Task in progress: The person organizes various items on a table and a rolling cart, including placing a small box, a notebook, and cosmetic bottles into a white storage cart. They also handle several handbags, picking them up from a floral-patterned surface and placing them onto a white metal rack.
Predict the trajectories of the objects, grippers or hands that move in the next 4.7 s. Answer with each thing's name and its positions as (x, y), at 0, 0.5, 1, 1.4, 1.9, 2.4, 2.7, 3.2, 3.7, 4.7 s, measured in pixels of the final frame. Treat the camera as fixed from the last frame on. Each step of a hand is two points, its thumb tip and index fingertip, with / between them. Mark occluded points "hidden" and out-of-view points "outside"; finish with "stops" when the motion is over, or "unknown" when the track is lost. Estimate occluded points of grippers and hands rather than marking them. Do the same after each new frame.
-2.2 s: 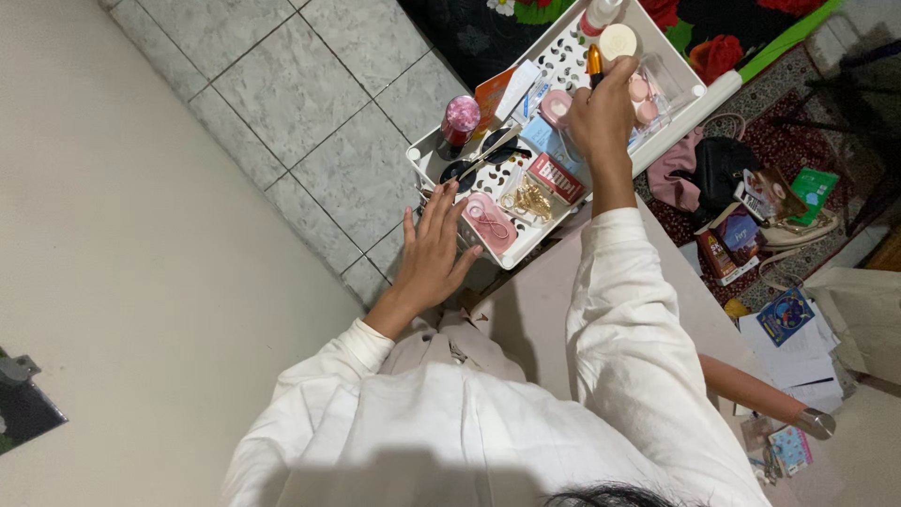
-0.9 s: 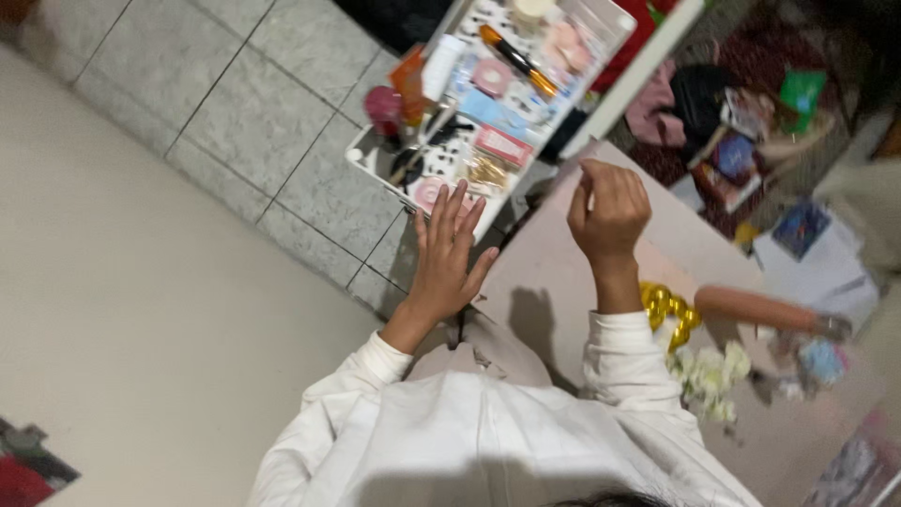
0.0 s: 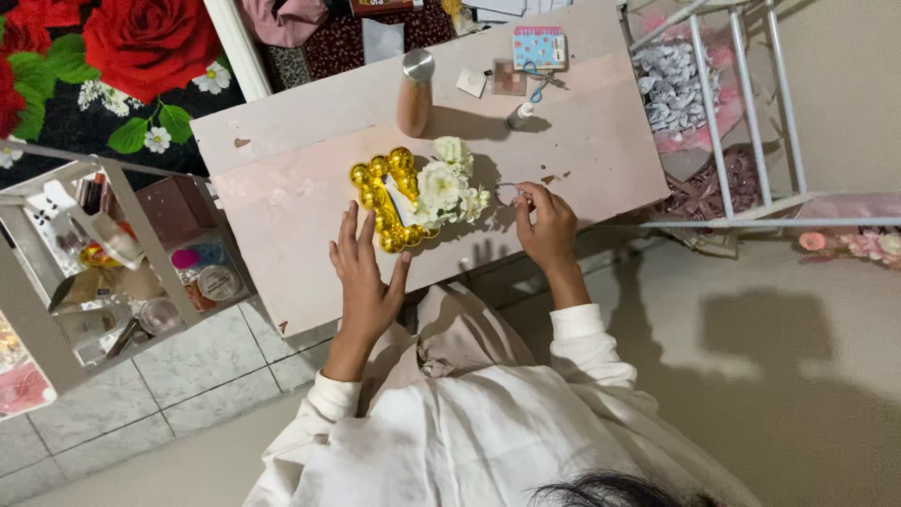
blue-handled eyelash curler: (539, 80) (539, 80) (539, 80) (539, 80) (542, 81) (548, 65) (548, 69) (515, 107) (506, 135) (246, 403)
small blue spiral notebook: (539, 48) (539, 48) (539, 48) (539, 48) (539, 48) (539, 48) (539, 48) (537, 58) (556, 19) (271, 354)
left hand: (408, 256)/(371, 211) (426, 259)/(399, 214) (447, 245)/(425, 202) (524, 178)/(505, 136) (549, 133)/(525, 96) (564, 88)/(543, 48) (544, 85)/(534, 69) (519, 123)/(504, 112) (518, 140)/(498, 136) (276, 369)/(265, 362)
right hand: (521, 197)/(520, 186) (550, 235)/(552, 229) (565, 228)/(567, 225) (586, 156)/(588, 154) (554, 97)/(561, 86) (568, 74)/(567, 74) (564, 73)/(561, 54) (546, 67)/(548, 78) (574, 38)/(581, 36) (293, 331)/(291, 323)

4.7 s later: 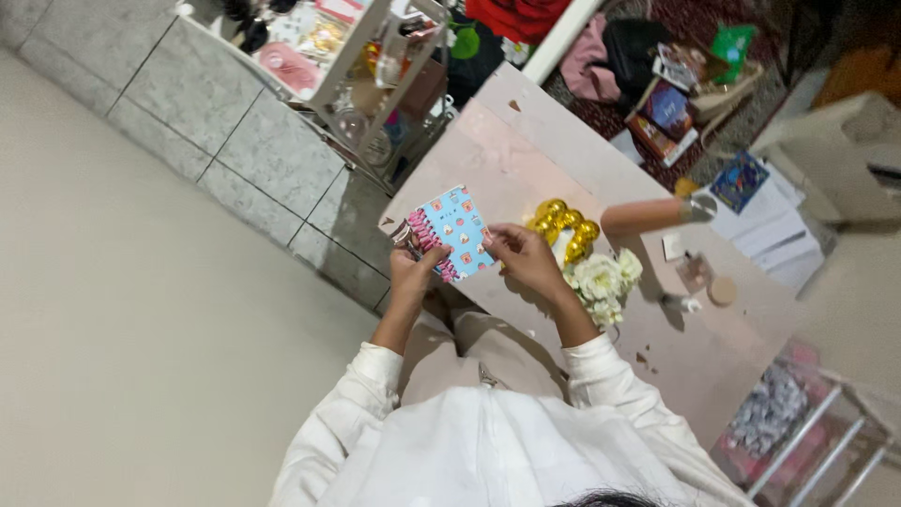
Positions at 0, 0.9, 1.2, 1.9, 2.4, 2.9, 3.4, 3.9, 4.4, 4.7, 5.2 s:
blue-handled eyelash curler: (404, 239) (389, 203) (388, 176) (384, 149) (395, 142) (392, 139) (406, 132) hidden hidden hidden hidden
small blue spiral notebook: (452, 234) (449, 119) (428, 76) (420, 43) hidden hidden hidden hidden hidden hidden hidden
left hand: (446, 246)/(442, 233) (412, 208)/(403, 196) (407, 176)/(401, 167) (407, 150)/(399, 145) (416, 142)/(409, 137) (402, 135)/(405, 139) (413, 129)/(408, 138) (401, 155)/(390, 164) (402, 160)/(391, 161) (402, 166)/(392, 165) (432, 165)/(414, 152)
right hand: (485, 240)/(481, 234) (469, 137)/(471, 132) (447, 96)/(445, 97) (416, 49)/(414, 49) (393, 31)/(392, 30) (416, 130)/(414, 124) (426, 120)/(422, 127) (433, 51)/(425, 55) (389, 66)/(388, 59) (374, 75)/(375, 58) (460, 135)/(461, 124)

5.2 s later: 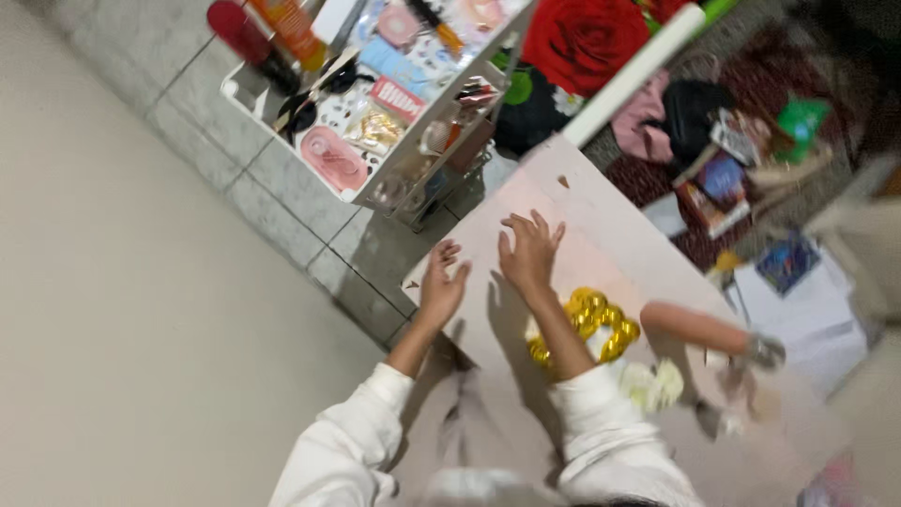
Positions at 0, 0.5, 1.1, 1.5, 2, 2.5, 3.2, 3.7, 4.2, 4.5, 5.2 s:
round beige compact: (764, 404) (764, 404) (764, 404) (764, 404) (763, 416) (715, 424) (691, 442) (680, 439) (672, 453) (665, 453) (676, 450)
small white square card: hidden (709, 358) (709, 358) (709, 358) (709, 358) (709, 358) (709, 358) (709, 358) (702, 357) (692, 358) (710, 421)
left hand: (466, 266)/(449, 246) (514, 353)/(510, 312) (662, 447)/(665, 406) (746, 486)/(741, 444) (738, 454)/(728, 423) (738, 429)/(726, 423) (711, 450)/(700, 442) (700, 446)/(687, 437) (685, 442)/(682, 444) (697, 424)/(694, 442) (718, 429)/(703, 430)
right hand: (501, 238)/(503, 226) (582, 352)/(588, 342) (757, 486)/(769, 484) (755, 439)/(784, 431) (762, 418)/(797, 416) (766, 424)/(759, 399) (724, 359)/(723, 356) (711, 352)/(723, 352) (703, 364)/(714, 368) (699, 365)/(699, 367) (721, 431)/(710, 418)

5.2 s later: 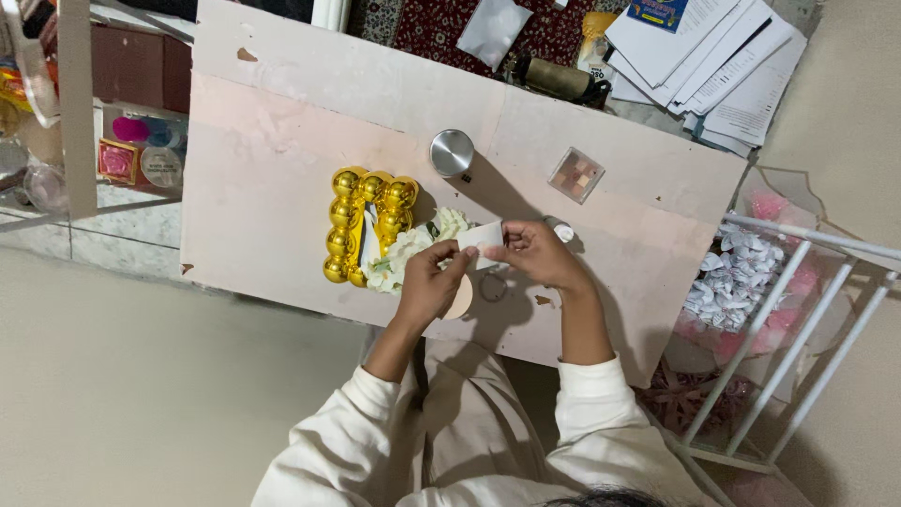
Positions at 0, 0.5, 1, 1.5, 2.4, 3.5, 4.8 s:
round beige compact: (456, 296) (402, 305) (305, 312) outside outside outside hidden
small white square card: (481, 244) (416, 252) (319, 233) (9, 272) outside outside outside
tiny black clip: (466, 177) (497, 162) (530, 145) (50, 131) hidden hidden hidden
left hand: (471, 253)/(468, 260) (403, 259)/(407, 275) (280, 262)/(297, 275) outside outside outside outside/(27, 321)
right hand: (487, 250)/(483, 240) (471, 181)/(470, 179) (527, 144)/(535, 151) (32, 154)/(40, 141) outside outside (67, 132)/(86, 133)

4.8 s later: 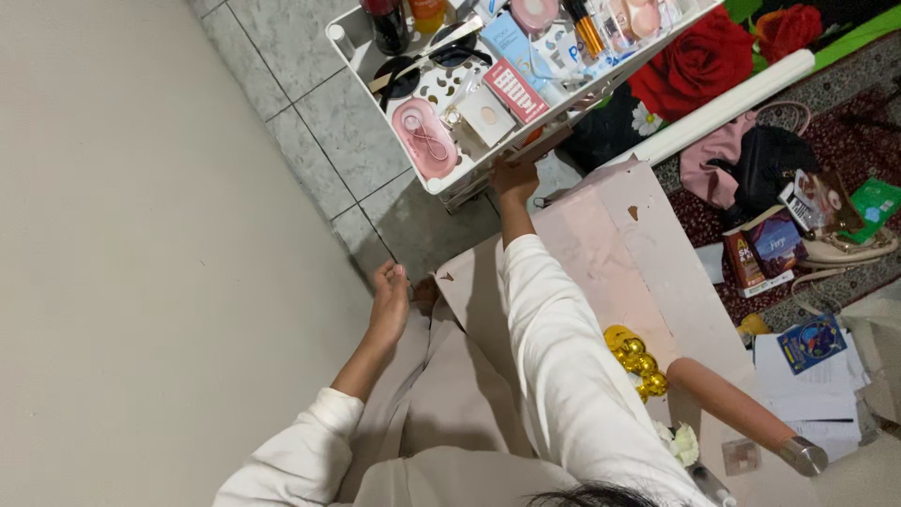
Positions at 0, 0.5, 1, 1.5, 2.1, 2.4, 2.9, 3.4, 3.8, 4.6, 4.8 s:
small white-capped bottle: (715, 489) (715, 489) (715, 489) (715, 489) (722, 489) (729, 498) outside (699, 447) (699, 436) (593, 337) (508, 301)
clear eyeshadow palette: (741, 456) (741, 456) (741, 456) (741, 456) (741, 456) (741, 456) (741, 456) (749, 454) (763, 468) (671, 371) (609, 304)
left hand: (398, 266)/(393, 263) (444, 263)/(426, 250) (613, 329)/(610, 357) (678, 418)/(663, 403) (705, 470)/(694, 450) (714, 495)/(713, 473) outside (715, 468)/(723, 445) (718, 461)/(719, 433) (618, 364)/(623, 328) (545, 320)/(539, 285)
right hand: (497, 155)/(502, 163) (517, 210)/(519, 212) (592, 354)/(630, 339) outside (724, 493)/(736, 493) (726, 501)/(737, 503) outside (748, 443)/(782, 482) (761, 462)/(773, 481) (636, 387)/(723, 387) (572, 324)/(657, 308)

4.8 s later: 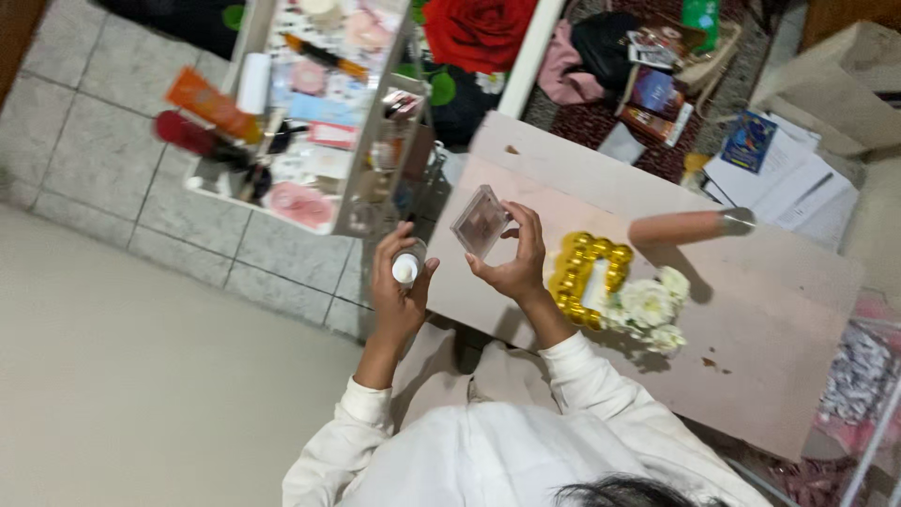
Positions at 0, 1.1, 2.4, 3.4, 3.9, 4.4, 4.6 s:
small white-capped bottle: (407, 265) (262, 206) (274, 165) (266, 161) stops
clear eyeshadow palette: (481, 223) (435, 159) (354, 23) (340, 17) stops
white tiered rolling cart: (324, 113) (324, 113) (324, 113) (324, 113) (335, 111) (308, 143) (303, 154)
left hand: (436, 259)/(414, 240) (289, 204)/(243, 188) (304, 186)/(238, 174) (289, 216)/(235, 188) (285, 221)/(228, 181) (301, 243)/(237, 240) (251, 285)/(199, 306)
right hand: (470, 252)/(504, 202) (433, 190)/(455, 151) (375, 58)/outside (379, 49)/(414, 12) (374, 69)/(378, 45) (317, 71)/(301, 50) (285, 83)/(272, 63)

